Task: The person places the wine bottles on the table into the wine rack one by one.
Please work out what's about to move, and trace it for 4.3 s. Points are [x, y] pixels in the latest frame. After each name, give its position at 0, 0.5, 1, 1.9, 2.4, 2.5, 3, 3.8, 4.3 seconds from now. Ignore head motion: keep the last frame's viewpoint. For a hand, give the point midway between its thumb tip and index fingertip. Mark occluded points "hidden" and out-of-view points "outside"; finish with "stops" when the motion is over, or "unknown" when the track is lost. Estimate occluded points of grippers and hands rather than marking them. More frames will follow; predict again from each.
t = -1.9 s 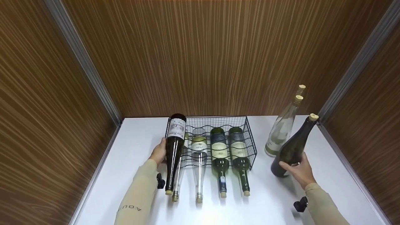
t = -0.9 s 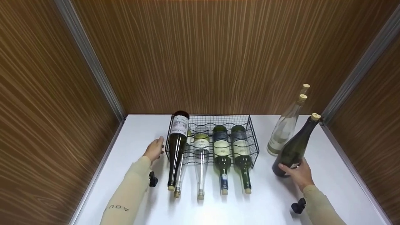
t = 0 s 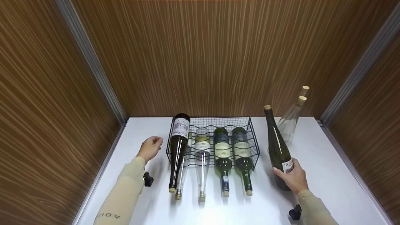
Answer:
dark green wine bottle with white label: [279, 152] [280, 150] [265, 155] [254, 181] [248, 189] [247, 190] [246, 189] [231, 159] [213, 142]
left hand: [165, 137] [168, 131] [187, 134] [229, 176] [234, 185] [235, 187] [233, 188] [221, 167] [213, 157]
right hand: [283, 161] [288, 159] [285, 163] [270, 184] [266, 191] [265, 192] [264, 191] [271, 146] [260, 138]

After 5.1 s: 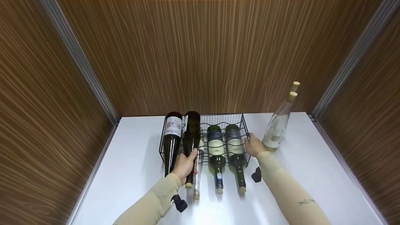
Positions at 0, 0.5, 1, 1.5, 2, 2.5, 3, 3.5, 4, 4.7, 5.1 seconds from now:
left hand: [200, 151] [200, 154] [200, 161] [196, 166] [196, 165] [196, 164] [197, 163] [196, 163] [196, 163] [197, 161] [189, 151]
right hand: [250, 134] [250, 135] [250, 134] [250, 135] [250, 135] [250, 135] [250, 135] [250, 134] [250, 134] [249, 134] [257, 126]

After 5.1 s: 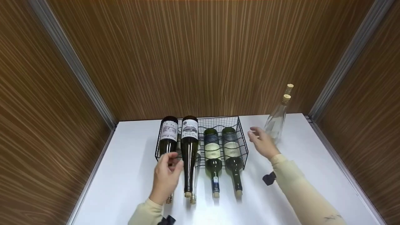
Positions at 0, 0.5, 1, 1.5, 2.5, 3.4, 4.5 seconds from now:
clear wine bottle with white and yellow-green label: [273, 128] [273, 128] [273, 128] [272, 129] [271, 130] [270, 143] [269, 145]
left hand: [184, 156] [154, 140] [156, 135] [162, 136] stops
right hand: [252, 129] [278, 132] [286, 133] [279, 132] [275, 134] [272, 146] [266, 155]

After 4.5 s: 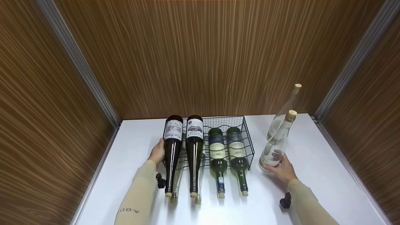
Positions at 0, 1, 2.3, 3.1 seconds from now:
clear wine bottle with white and yellow-green label: [275, 146] [280, 142] [271, 130] [251, 141]
left hand: [167, 138] [167, 139] [170, 126] [191, 132]
right hand: [272, 156] [274, 152] [276, 147] [271, 153]

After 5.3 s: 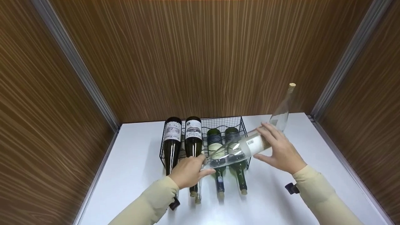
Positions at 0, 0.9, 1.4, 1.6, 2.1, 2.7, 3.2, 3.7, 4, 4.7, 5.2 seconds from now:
clear wine bottle with white and yellow-green label: [236, 152] [227, 138] [219, 141] [218, 142] [217, 145] stops
left hand: [214, 167] [229, 162] [226, 159] [226, 162] [226, 165] [224, 167] [225, 176] stops
right hand: [259, 141] [254, 131] [251, 131] [249, 132] stops

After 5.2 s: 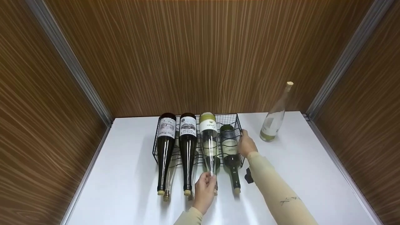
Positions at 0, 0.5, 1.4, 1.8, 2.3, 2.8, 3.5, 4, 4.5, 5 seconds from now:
left hand: [219, 173] [219, 173] [219, 174] [219, 172] [218, 174] [208, 189] [174, 209] [145, 177] [145, 138] [158, 128]
right hand: [245, 131] [245, 132] [245, 131] [245, 131] [245, 131] [245, 131] [243, 131] [259, 121] [289, 111] [289, 95]

